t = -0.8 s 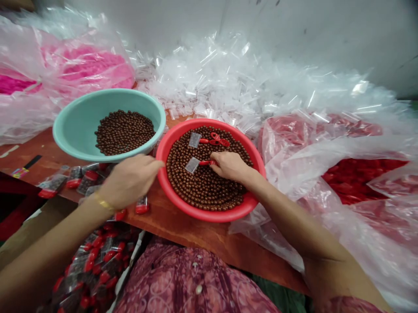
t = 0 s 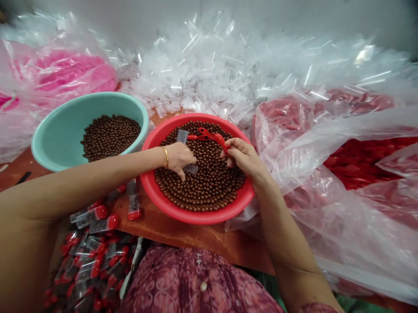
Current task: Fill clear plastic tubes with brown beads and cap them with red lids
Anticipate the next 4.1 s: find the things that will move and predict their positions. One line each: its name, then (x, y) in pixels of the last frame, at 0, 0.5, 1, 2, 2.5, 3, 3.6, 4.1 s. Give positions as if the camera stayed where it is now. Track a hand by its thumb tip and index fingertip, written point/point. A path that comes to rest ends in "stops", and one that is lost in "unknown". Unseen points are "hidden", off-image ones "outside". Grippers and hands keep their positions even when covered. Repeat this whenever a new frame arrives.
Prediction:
clear plastic tube: (191, 168) (202, 162) (213, 157) (205, 157) (203, 159) (201, 160) (195, 161) (198, 170)
red lid: (222, 143) (225, 141) (238, 139) (219, 143) (217, 140) (204, 150) (201, 159) (208, 169)
left hand: (187, 178)/(188, 165) (190, 165)/(188, 169) (210, 164)/(213, 160) (213, 164)/(212, 160) (212, 167)/(211, 164) (206, 168)/(208, 164) (207, 175)/(208, 165) (209, 184)/(207, 174)
right hand: (226, 151)/(224, 147) (229, 149)/(227, 145) (238, 146)/(236, 141) (224, 146)/(222, 151) (220, 143)/(217, 148) (210, 160)/(203, 146) (206, 169)/(200, 155) (211, 147)/(204, 133)

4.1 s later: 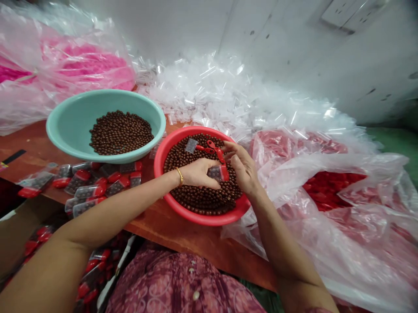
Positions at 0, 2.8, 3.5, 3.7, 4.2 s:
clear plastic tube: (191, 145) hidden (212, 164) (210, 164) (208, 163)
handful of red lids: hidden (353, 194) (350, 175) (282, 161) (220, 166)
left hand: (220, 188)/(218, 179) (189, 150)/(188, 151) (210, 173)/(213, 169) (214, 173)/(213, 164) (215, 168)/(213, 162)
right hand: (230, 156)/(221, 143) (334, 185)/(345, 190) (346, 157)/(346, 154) (269, 150)/(271, 150) (219, 151)/(215, 146)

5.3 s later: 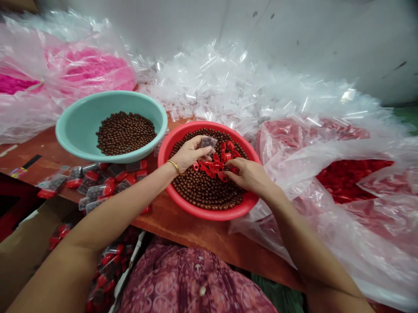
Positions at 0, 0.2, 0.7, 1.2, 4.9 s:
clear plastic tube: (208, 143) (204, 140) (206, 143) (221, 152) hidden
red lid: hidden hidden (222, 161) (235, 142) hidden
left hand: (214, 148)/(213, 142) (211, 146)/(209, 139) (211, 151)/(212, 143) (223, 162)/(226, 152) (215, 101)/(206, 108)
right hand: (224, 171)/(224, 170) (211, 176)/(213, 170) (229, 164)/(221, 164) (237, 146)/(227, 143) unknown

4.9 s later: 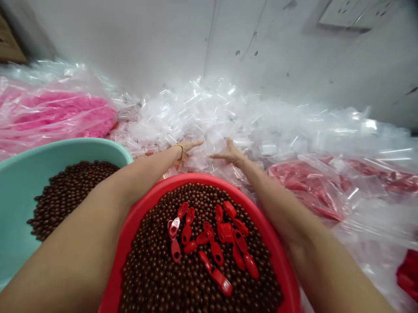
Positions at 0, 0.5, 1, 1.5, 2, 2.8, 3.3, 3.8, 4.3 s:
bunch of empty clear tubes: (209, 153) (212, 147) (185, 214) (182, 221) stops
clear plastic tube: hidden hidden hidden (179, 309) (197, 297) (228, 274) outside (220, 296) (203, 284)
left hand: (206, 142)/(197, 147) (207, 160)/(200, 137) unknown

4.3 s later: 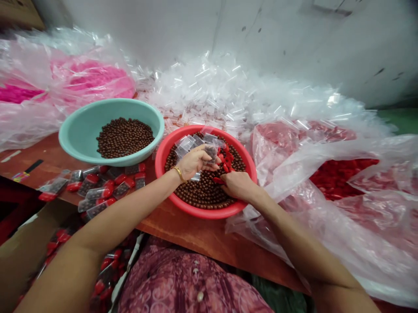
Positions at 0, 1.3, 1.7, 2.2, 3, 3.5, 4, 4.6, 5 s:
clear plastic tube: (211, 154) (218, 166) (215, 159) (211, 158) (214, 165) (219, 170) stops
red lid: (218, 180) (240, 150) (234, 158) (226, 162) (221, 160) (226, 168) (226, 160) (225, 162) (225, 164)
left hand: (209, 160)/(214, 153) (222, 178)/(226, 170) (228, 170)/(223, 163) (228, 165)/(217, 165) (221, 177)/(219, 171) (218, 181)/(220, 177) (218, 177)/(220, 172) stops
right hand: (224, 184)/(226, 183) (233, 155)/(231, 153) (229, 150)/(231, 154) (229, 162)/(233, 158) (224, 165)/(214, 156) (231, 172)/(220, 163) (229, 164)/(221, 155) (227, 167)/(220, 153) (227, 168)/(219, 158)

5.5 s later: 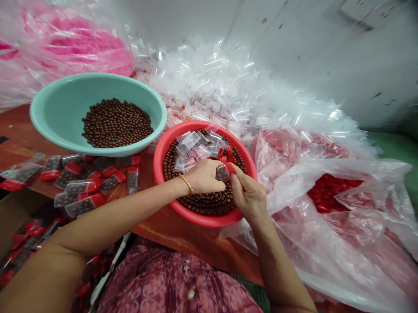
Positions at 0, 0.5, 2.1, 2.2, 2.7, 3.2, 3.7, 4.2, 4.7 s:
clear plastic tube: (222, 173) (218, 177) (93, 220) hidden hidden hidden hidden hidden hidden
red lid: (230, 169) (225, 174) (110, 214) hidden hidden hidden hidden hidden hidden
clear plastic tube: hidden hidden hidden hidden hidden hidden (191, 184) (196, 186) (205, 181)
red lid: hidden hidden (228, 166) (228, 164) (236, 157) (234, 157) (233, 157) (233, 157) (237, 154)
left hand: (221, 184)/(220, 180) (218, 186)/(218, 183) (78, 213)/(79, 204) (143, 198)/(144, 193) (194, 168)/(190, 168) (203, 162)/(187, 166) (184, 180)/(184, 171) (197, 190)/(190, 183) (213, 186)/(211, 184)
right hand: (233, 178)/(224, 164) (227, 184)/(221, 167) (227, 172)/(228, 169) (229, 169)/(229, 165) (238, 163)/(237, 152) stops

